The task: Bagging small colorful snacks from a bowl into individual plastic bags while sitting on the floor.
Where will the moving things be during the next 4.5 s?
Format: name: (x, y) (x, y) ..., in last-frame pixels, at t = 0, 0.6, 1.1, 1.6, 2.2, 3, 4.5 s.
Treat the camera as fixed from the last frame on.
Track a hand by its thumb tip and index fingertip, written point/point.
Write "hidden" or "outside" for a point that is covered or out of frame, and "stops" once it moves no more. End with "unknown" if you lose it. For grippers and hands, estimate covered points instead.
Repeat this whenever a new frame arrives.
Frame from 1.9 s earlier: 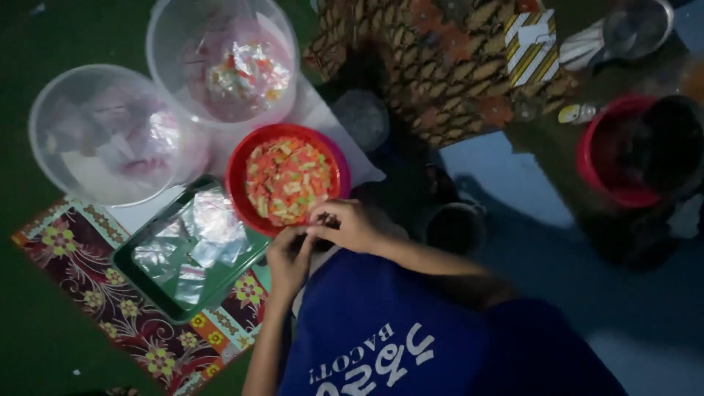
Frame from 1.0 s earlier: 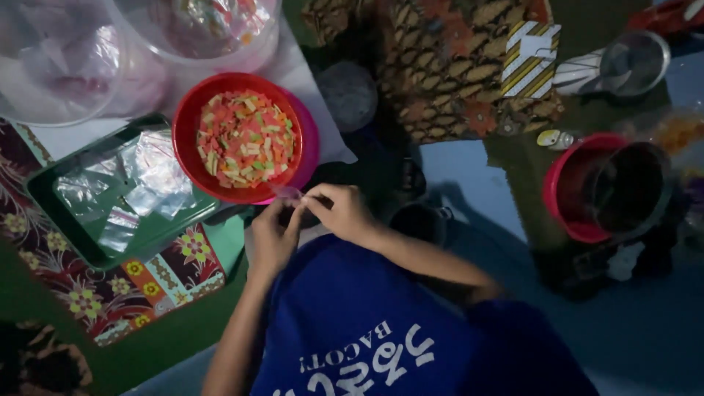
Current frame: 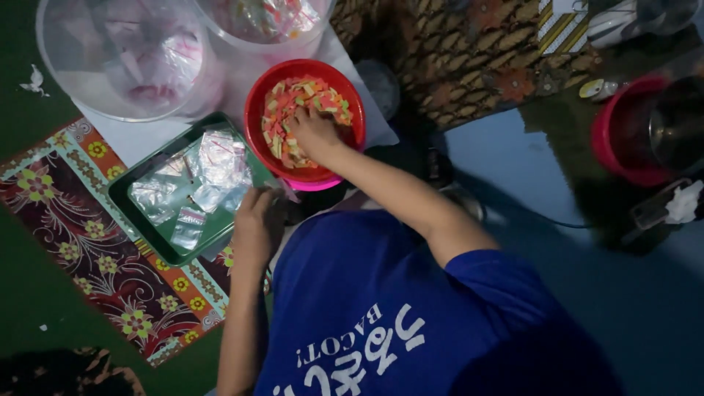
small clear zip bag: (284, 191) (279, 184) (290, 169) (290, 147) (293, 139) (312, 138) hidden
pinch of colorful snack pieces: hidden (300, 132) (307, 127) (328, 124) (317, 126) (317, 138) hidden
left hand: (287, 208)/(283, 193) (282, 194)/(283, 188) (293, 181)/(293, 175) (293, 162)/(292, 156) (299, 148)/(286, 137) (311, 148)/(310, 142) (234, 207)/(230, 200)
right hand: (303, 147)/(296, 120) (308, 144)/(302, 135) (307, 134)/(306, 134) (328, 120)/(319, 113) (326, 127)/(308, 108) (319, 151)/(309, 129) unknown

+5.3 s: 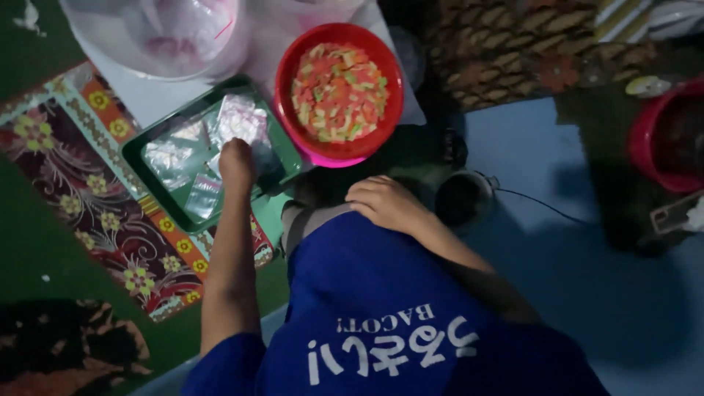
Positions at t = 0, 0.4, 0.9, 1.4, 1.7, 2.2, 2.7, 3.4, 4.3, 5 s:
small clear zip bag: hidden (264, 181) (390, 163) (378, 165) (356, 166) (325, 158) (316, 147) (320, 145) (328, 143) (328, 143)
pinch of colorful snack pieces: hidden hidden hidden hidden hidden hidden hidden (350, 129) (364, 133) (358, 139)
left hand: (246, 149)/(243, 147) (274, 174)/(273, 173) (388, 179)/(381, 179) (372, 174)/(371, 169) (358, 193)/(358, 174) (327, 174)/(328, 161) (316, 165)/(318, 157) (315, 161)/(318, 153) (325, 158)/(320, 145) (324, 161)/(317, 146)
right hand: (351, 203)/(347, 200) (354, 199)/(347, 189) (390, 177)/(395, 169) (389, 169)/(393, 173) (371, 171)/(377, 173) (342, 141)/(337, 114) (345, 135)/(340, 128) (349, 132)/(347, 128) (371, 114)/(361, 120) (362, 140)/(355, 130)

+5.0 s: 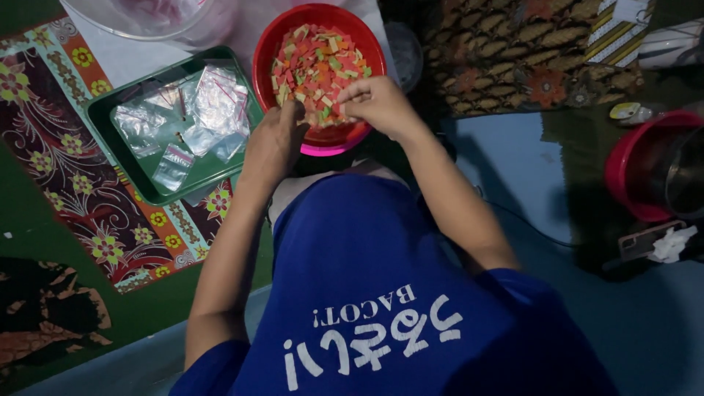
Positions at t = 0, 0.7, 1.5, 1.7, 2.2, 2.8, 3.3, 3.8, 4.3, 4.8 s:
right hand: (346, 109)/(339, 99) (345, 100)/(339, 91) (344, 109)/(334, 99) (344, 116)/(326, 98) (345, 102)/(337, 89) (337, 106)/(336, 106) (336, 95)/(330, 89) (320, 101)/(324, 88) (315, 115)/(311, 109) (321, 129)/(312, 99)

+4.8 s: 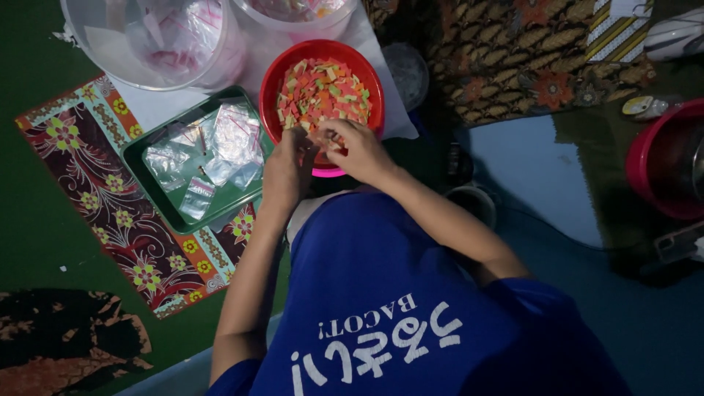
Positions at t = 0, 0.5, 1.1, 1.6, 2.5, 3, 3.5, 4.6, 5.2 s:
small clear zip bag: (317, 140) (316, 146) (319, 160) hidden hidden hidden hidden hidden hidden
small clear zip bag: hidden hidden hidden hidden hidden hidden (224, 176) (333, 153) (331, 168)
left hand: (317, 151)/(303, 136) (315, 153)/(312, 147) (318, 164)/(310, 156) (231, 178)/(223, 167) (237, 163)/(226, 163) (234, 173)/(226, 174) (233, 173)/(228, 172) (321, 168)/(327, 176) (334, 174)/(327, 160)
right hand: (328, 153)/(317, 126) (327, 148)/(324, 137) (327, 159)/(329, 156) (361, 48)/(363, 23) (342, 193)/(337, 188) (345, 193)/(339, 189) (343, 196)/(338, 189) (348, 143)/(343, 142) (339, 167)/(340, 164)

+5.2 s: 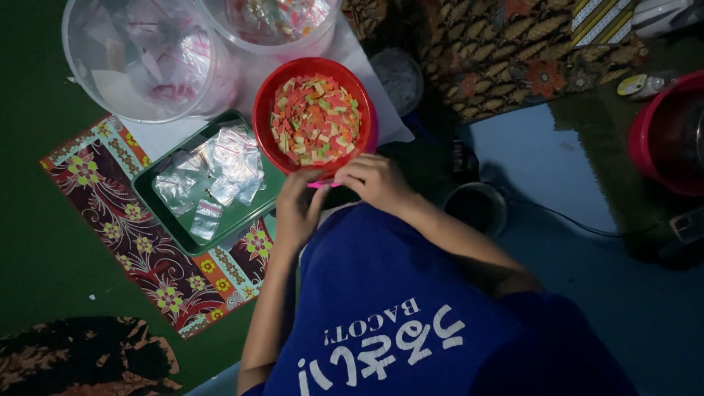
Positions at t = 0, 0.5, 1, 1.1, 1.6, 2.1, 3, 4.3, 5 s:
small clear zip bag: (327, 179) (331, 183) (331, 179) (330, 182) (331, 182) (329, 176) (321, 179) (316, 200) (316, 199)
left hand: (330, 184)/(322, 172) (327, 194)/(326, 191) (332, 197)/(327, 195) (333, 196)/(327, 195) (327, 193)/(323, 192) (334, 197)/(325, 191) (330, 203)/(330, 195) (327, 208)/(323, 203) (325, 209)/(322, 205)
right hand: (334, 177)/(336, 175) (333, 179)/(335, 162) (327, 194)/(332, 186) (328, 193)/(331, 187) (332, 188)/(337, 191) (330, 191)/(331, 187) (338, 177)/(341, 180) (330, 140)/(328, 138) (338, 109)/(329, 112)

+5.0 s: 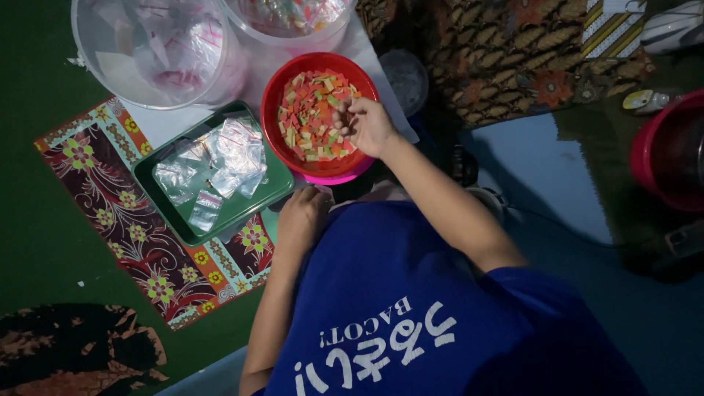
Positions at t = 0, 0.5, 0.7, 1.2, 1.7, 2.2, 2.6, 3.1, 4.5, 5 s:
small clear zip bag: (322, 194) (310, 170) (299, 164) (300, 149) (319, 133) (326, 139) (326, 141) (329, 146) (329, 158) (352, 129)
pinch of colorful snack pieces: (345, 119) (353, 104) (344, 120) (342, 130) (334, 128) (329, 133) (329, 135) (336, 146) hidden hidden
left hand: (331, 204)/(328, 200) (315, 182)/(315, 176) (305, 177)/(305, 170) (304, 159)/(303, 155) (318, 146)/(309, 127) (326, 151)/(318, 136) (327, 151)/(318, 138) (328, 152)/(325, 140) (327, 159)/(328, 157) (267, 146)/(251, 135)
right hand: (350, 104)/(341, 107) (367, 72)/(331, 84) (348, 112)/(341, 116) (343, 128)/(336, 124) (343, 124)/(328, 111) (335, 131)/(324, 120) (334, 135)/(326, 121) (342, 155)/(330, 135) (336, 158)/(334, 158) (358, 123)/(356, 122)

